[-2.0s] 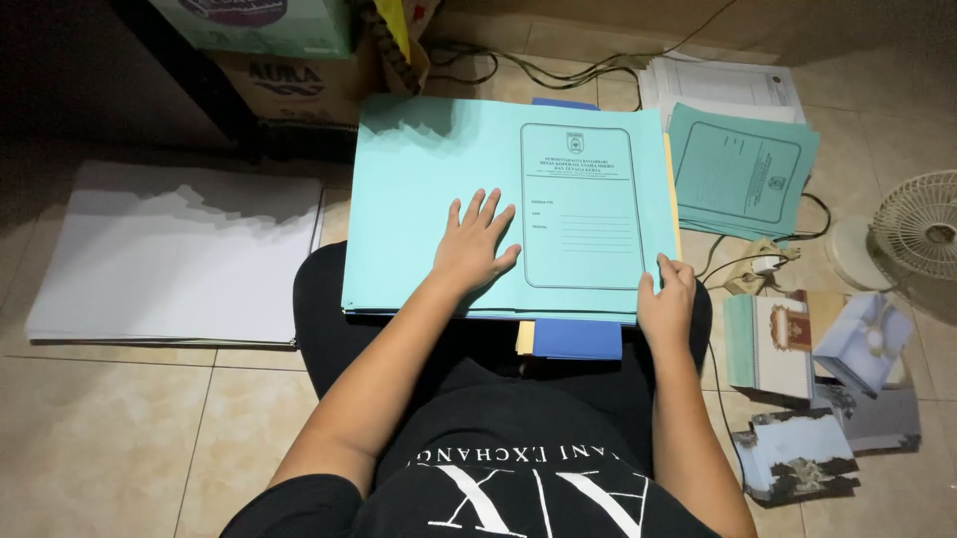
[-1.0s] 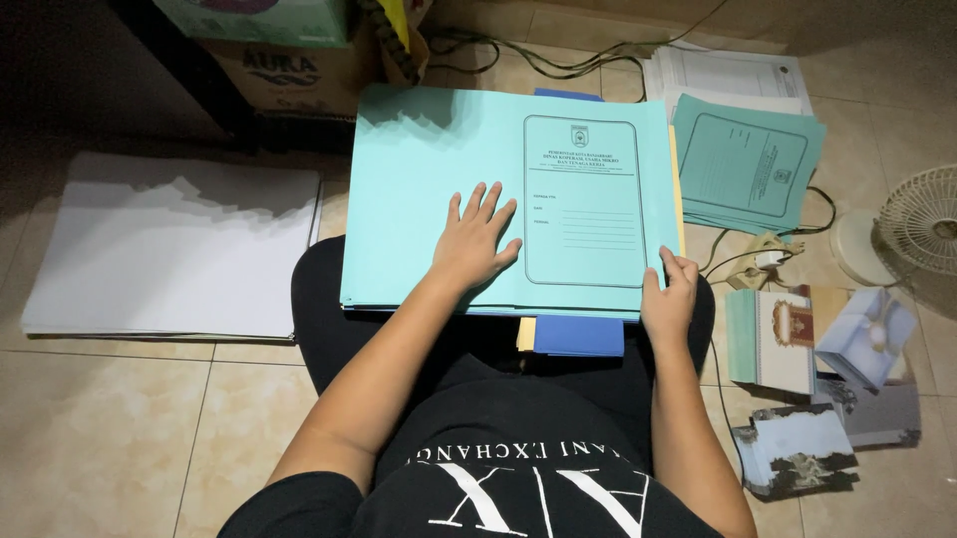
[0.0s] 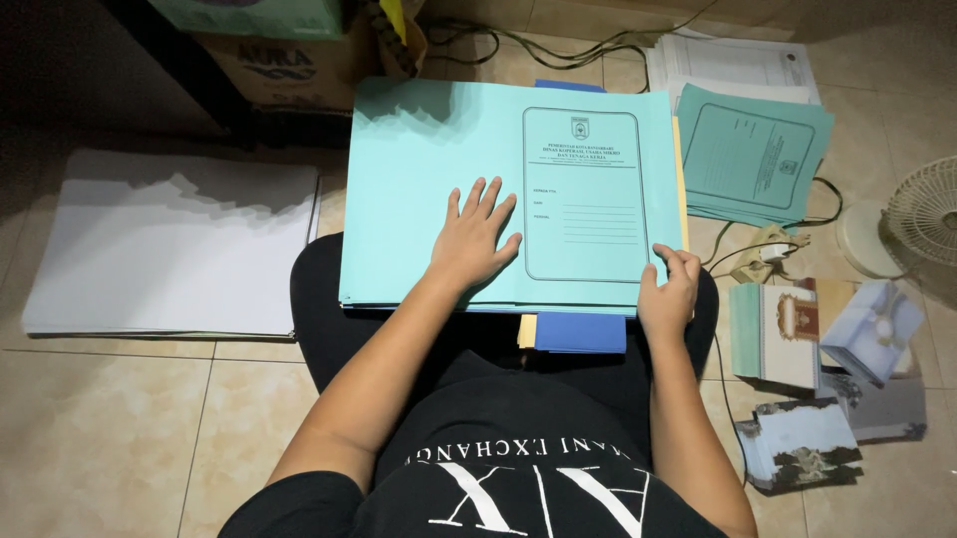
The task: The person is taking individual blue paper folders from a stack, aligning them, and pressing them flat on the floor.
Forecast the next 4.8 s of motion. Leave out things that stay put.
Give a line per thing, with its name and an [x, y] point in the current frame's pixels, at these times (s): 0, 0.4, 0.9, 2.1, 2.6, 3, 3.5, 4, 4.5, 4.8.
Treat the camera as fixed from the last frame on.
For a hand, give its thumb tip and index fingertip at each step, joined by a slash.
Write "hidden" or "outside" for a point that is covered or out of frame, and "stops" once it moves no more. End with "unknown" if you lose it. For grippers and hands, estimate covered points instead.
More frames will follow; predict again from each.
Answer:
light blue printed paper folder: [592, 196] [591, 195] [590, 195] [591, 197] [590, 177] [521, 190] [519, 201] stops
left hand: [520, 234]/[512, 198] [518, 234]/[509, 197] [519, 233]/[509, 198] [521, 234]/[508, 199] [508, 229]/[512, 200] [501, 248]/[504, 201] [383, 201]/[372, 196] [422, 206]/[408, 178] [475, 223]/[462, 189] [474, 223]/[462, 190]
right hand: [651, 269]/[654, 249] [647, 268]/[651, 252] [646, 269]/[651, 250] [654, 251]/[660, 234] [651, 215]/[618, 189] [519, 238]/[518, 206] [493, 264]/[501, 225] [492, 256]/[497, 218] [484, 160]/[498, 125] [486, 136]/[504, 107]

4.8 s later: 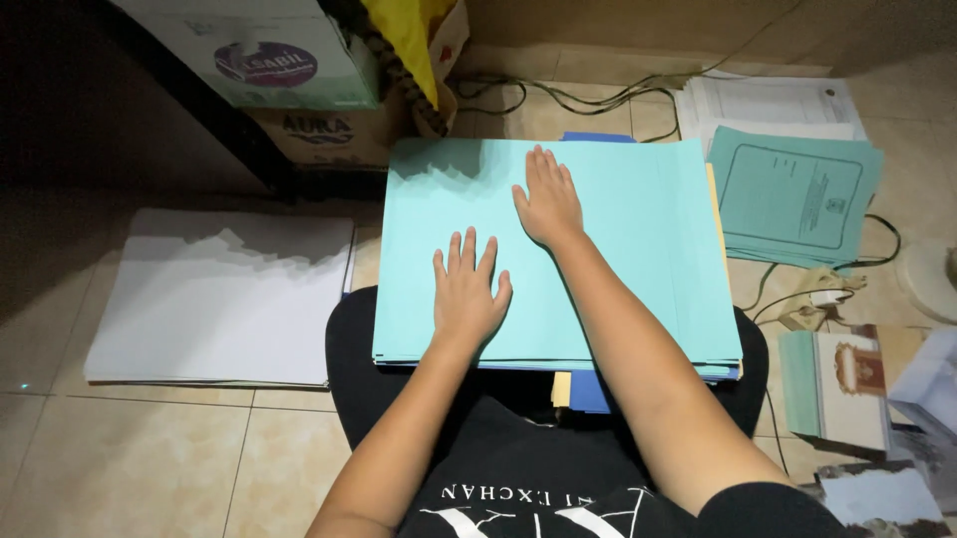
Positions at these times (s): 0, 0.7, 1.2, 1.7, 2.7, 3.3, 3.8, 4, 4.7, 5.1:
left hand: [505, 274]/[492, 240] [549, 225]/[545, 191] [563, 235]/[549, 201] [560, 245]/[546, 206] [559, 237]/[538, 200] stops
right hand: [515, 186]/[531, 157] [594, 224]/[610, 198] [596, 223]/[609, 199] [635, 294]/[665, 269] [643, 197]/[673, 174] [633, 237]/[663, 208] [629, 181]/[654, 157] [637, 228]/[663, 204] [626, 169]/[663, 151] [627, 193]/[657, 174]

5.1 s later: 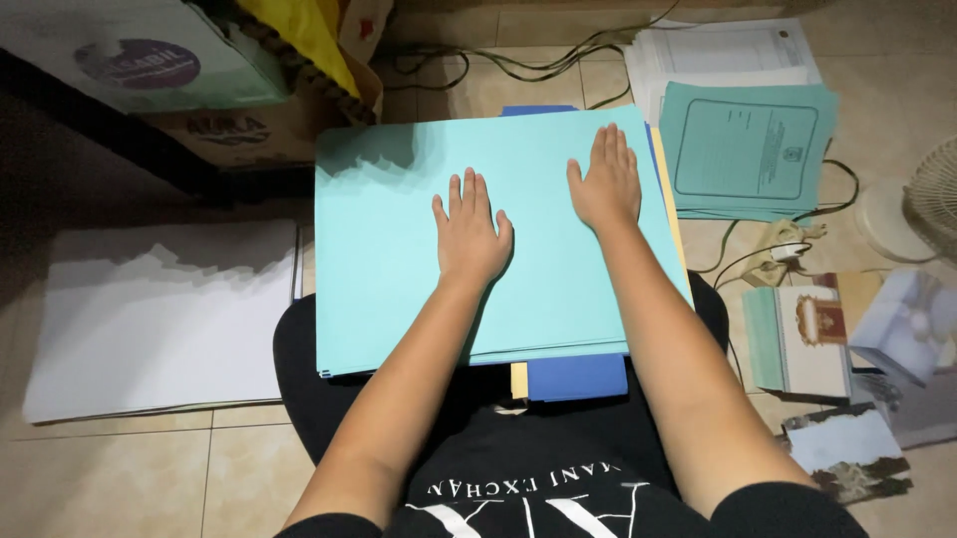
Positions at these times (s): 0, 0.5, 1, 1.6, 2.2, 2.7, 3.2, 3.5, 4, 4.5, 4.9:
left hand: [501, 214]/[479, 181] [513, 307]/[508, 263] [496, 141]/[480, 113] [488, 201]/[485, 168] [491, 193]/[482, 165] [486, 192]/[482, 162] [488, 191]/[482, 160] [492, 185]/[482, 157] [503, 156]/[476, 120] [545, 223]/[531, 184] [537, 205]/[515, 168]
right hand: [572, 160]/[603, 135] [570, 180]/[602, 153] [572, 182]/[604, 155] [506, 215]/[525, 176] [592, 161]/[618, 133] [518, 275]/[536, 223] [552, 132]/[585, 105] [592, 188]/[619, 158] [594, 265]/[629, 224] [583, 260]/[609, 220] [710, 245]/[713, 235]

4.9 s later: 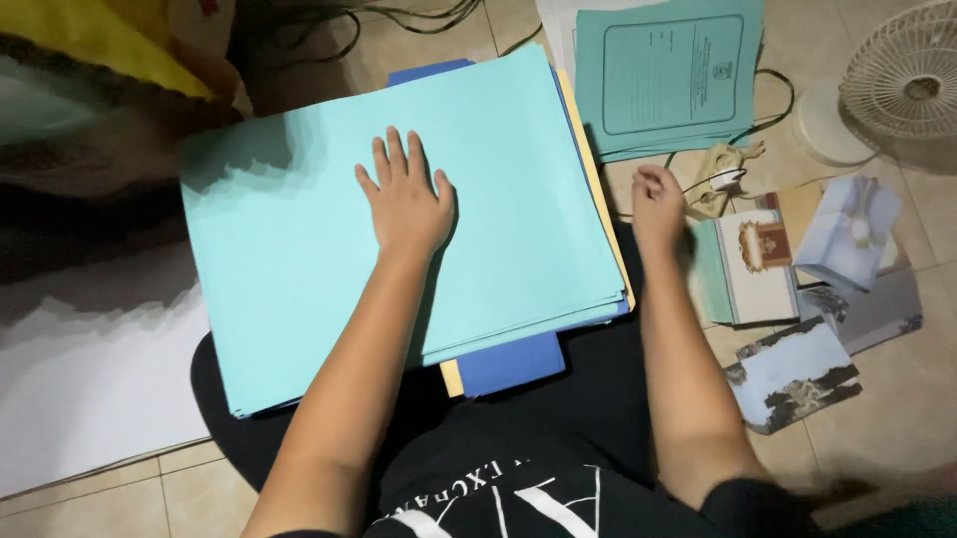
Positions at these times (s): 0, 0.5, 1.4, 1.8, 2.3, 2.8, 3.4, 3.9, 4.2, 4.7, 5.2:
light blue printed paper folder: [401, 224] [416, 212] [409, 209] [404, 232] [399, 256] [384, 263] [295, 278] stops
light blue printed paper folder: [668, 73] [668, 73] [672, 66] [669, 52] [587, 212] [616, 203] [472, 221] [459, 229] [458, 235] stops
left hand: [442, 177]/[412, 138] [443, 172]/[412, 136] [442, 169]/[411, 132] [440, 177]/[407, 141] [430, 261]/[438, 230] [393, 250]/[389, 217] [388, 240]/[392, 210] [411, 255]/[393, 214] [420, 262]/[394, 215] stops
right hand: [637, 184]/[638, 173] [609, 143]/[608, 133] [602, 132]/[600, 128] [711, 114]/[718, 89] [645, 281]/[656, 289] [661, 272]/[677, 229] [594, 245]/[600, 201] [589, 250]/[593, 209] [587, 251]/[587, 209] [583, 253]/[587, 210] [580, 257]/[589, 210]

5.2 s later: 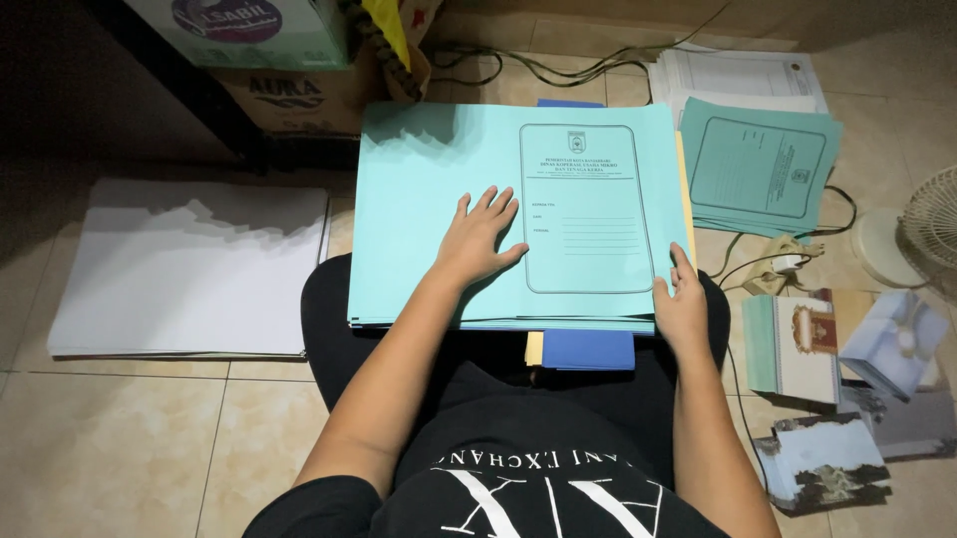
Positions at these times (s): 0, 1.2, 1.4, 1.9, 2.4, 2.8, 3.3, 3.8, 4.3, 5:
light blue printed paper folder: [591, 209] [540, 195] [506, 206] [514, 211] [512, 209] [516, 210] [515, 210] [516, 214] [516, 209] [519, 227]
left hand: [526, 247]/[514, 204] [505, 236]/[510, 205] [419, 213]/[452, 202] [496, 195]/[489, 164] [490, 189]/[484, 156] [487, 185]/[484, 154] [487, 188]/[483, 156] [480, 184]/[480, 157] [480, 185]/[480, 156] [475, 185]/[472, 157]
right hand: [660, 282]/[676, 246] [500, 273]/[506, 252] [487, 277]/[498, 230] [493, 274]/[501, 233] [497, 188]/[503, 151] [499, 192]/[504, 156] [497, 195]/[501, 157] [490, 148]/[500, 117] [498, 199]/[505, 164] [578, 158]/[599, 136]

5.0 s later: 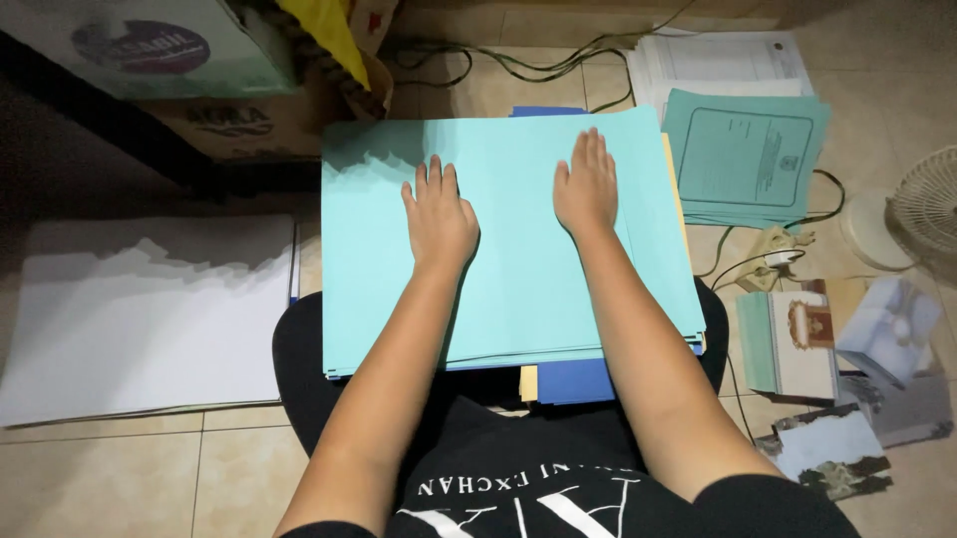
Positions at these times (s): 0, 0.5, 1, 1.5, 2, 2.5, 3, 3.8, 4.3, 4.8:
left hand: [454, 200]/[449, 168] [509, 316]/[507, 273] [506, 128]/[488, 101] [529, 260]/[516, 218] [519, 135]/[499, 107] [523, 219]/[510, 186] [524, 216]/[516, 184] stops
right hand: [562, 162]/[583, 137] [559, 178]/[578, 152] [561, 186]/[579, 159] [556, 179]/[574, 153] [561, 185]/[577, 157] [554, 186]/[570, 160] [600, 258]/[632, 228] [595, 151]/[615, 123] [603, 242]/[625, 208] [566, 123]/[580, 95]

